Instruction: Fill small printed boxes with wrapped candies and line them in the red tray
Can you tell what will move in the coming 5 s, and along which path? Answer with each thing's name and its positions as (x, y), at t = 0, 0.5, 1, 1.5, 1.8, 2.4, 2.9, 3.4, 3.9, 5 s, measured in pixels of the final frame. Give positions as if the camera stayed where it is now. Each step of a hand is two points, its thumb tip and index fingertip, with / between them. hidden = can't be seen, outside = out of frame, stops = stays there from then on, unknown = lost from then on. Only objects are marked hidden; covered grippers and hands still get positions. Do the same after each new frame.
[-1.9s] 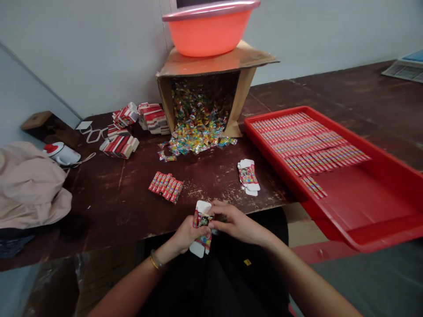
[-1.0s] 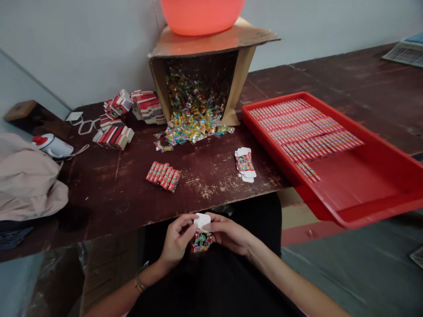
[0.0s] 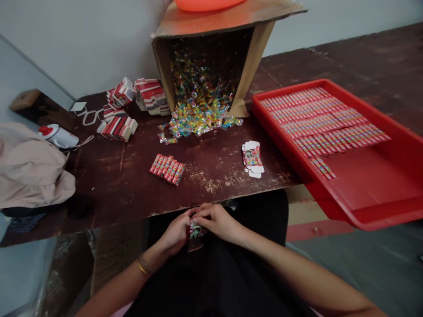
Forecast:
small printed candy box: (196, 233) (194, 235) (199, 207) (208, 202) (193, 188) (204, 199) (203, 202) (199, 198) (199, 212) (181, 176)
wrapped candy: hidden hidden hidden (208, 129) (216, 171) (208, 188) hidden hidden hidden hidden
left hand: (194, 224)/(202, 209) (192, 222)/(201, 218) (194, 206)/(192, 192) (211, 210)/(215, 200) (198, 192)/(201, 188) (210, 207)/(210, 197) (202, 193)/(211, 196) (202, 201)/(208, 194) (203, 210)/(209, 203) (191, 203)/(192, 193)
right hand: (192, 218)/(190, 225) (193, 217)/(191, 221) (202, 206)/(198, 200) (204, 141)/(201, 132) (213, 186)/(213, 171) (210, 187)/(208, 188) (209, 195)/(206, 190) (203, 192)/(196, 190) (206, 200)/(199, 198) (232, 164)/(235, 156)

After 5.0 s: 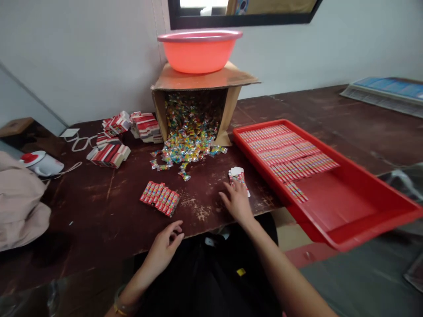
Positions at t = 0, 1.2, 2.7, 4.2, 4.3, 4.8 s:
small printed candy box: (238, 180) (247, 189) (206, 234) (199, 282) (199, 280) (196, 286)
left hand: (183, 233)/(184, 222) (202, 234)/(205, 225) (220, 243)/(215, 244) (199, 252)/(211, 267) (197, 252)/(210, 263) (197, 273)/(205, 255)
right hand: (221, 191)/(223, 183) (256, 191)/(257, 193) (209, 232)/(211, 216) (197, 252)/(197, 267) (195, 251)/(194, 264) (199, 282)/(188, 263)

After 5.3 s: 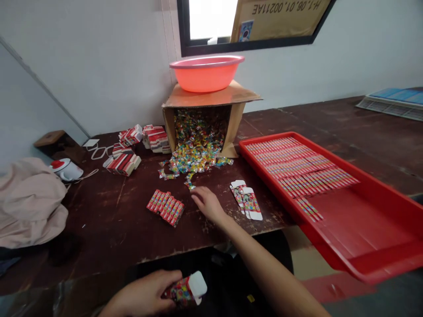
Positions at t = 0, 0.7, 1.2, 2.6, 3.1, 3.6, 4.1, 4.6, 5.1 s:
small printed candy box: (184, 290) (201, 238) (198, 244) (190, 230) (182, 215) stops
small printed candy box: (251, 203) (251, 203) (251, 203) (251, 203) (251, 203) (258, 214) (205, 237) (204, 255) (206, 252)
wrapped candy: (190, 186) (228, 233) hidden hidden hidden hidden hidden hidden hidden
left hand: (171, 303)/(182, 292) (206, 238)/(207, 235) (194, 230)/(207, 242) (194, 239)/(194, 222) (184, 248)/(186, 234) (219, 260)/(225, 249) (209, 229)/(214, 227) (212, 274)/(216, 266) (215, 248)/(210, 252)
right hand: (193, 198)/(189, 194) (230, 236)/(225, 228) (208, 235)/(201, 233) (195, 227)/(191, 220) (211, 204)/(210, 196) (260, 234)/(253, 223) (205, 266)/(201, 259) (203, 262)/(201, 262) (210, 239)/(211, 232)

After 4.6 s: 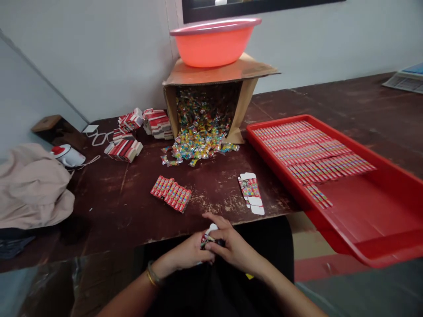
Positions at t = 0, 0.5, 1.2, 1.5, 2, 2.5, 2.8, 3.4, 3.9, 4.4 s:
small printed candy box: (209, 240) (212, 237) (217, 281) (215, 281) (213, 283) (207, 249) (216, 238) (210, 221) (201, 226) (208, 225)
wrapped candy: hidden hidden hidden hidden hidden hidden (194, 159) (230, 209) hidden hidden
left hand: (217, 257)/(221, 250) (220, 233)/(215, 236) (213, 255)/(214, 257) (213, 255)/(218, 250) (210, 267)/(218, 258) (204, 260)/(206, 250) (217, 248)/(220, 235) (215, 225)/(214, 219) (193, 213)/(206, 221) (205, 225)/(210, 223)
right hand: (208, 246)/(206, 246) (215, 225)/(216, 218) (221, 266)/(216, 256) (214, 249)/(210, 263) (215, 273)/(204, 255) (205, 228)/(199, 227) (191, 170)/(188, 162) (232, 211)/(229, 206) (213, 215)/(211, 210) (207, 226)/(204, 220)

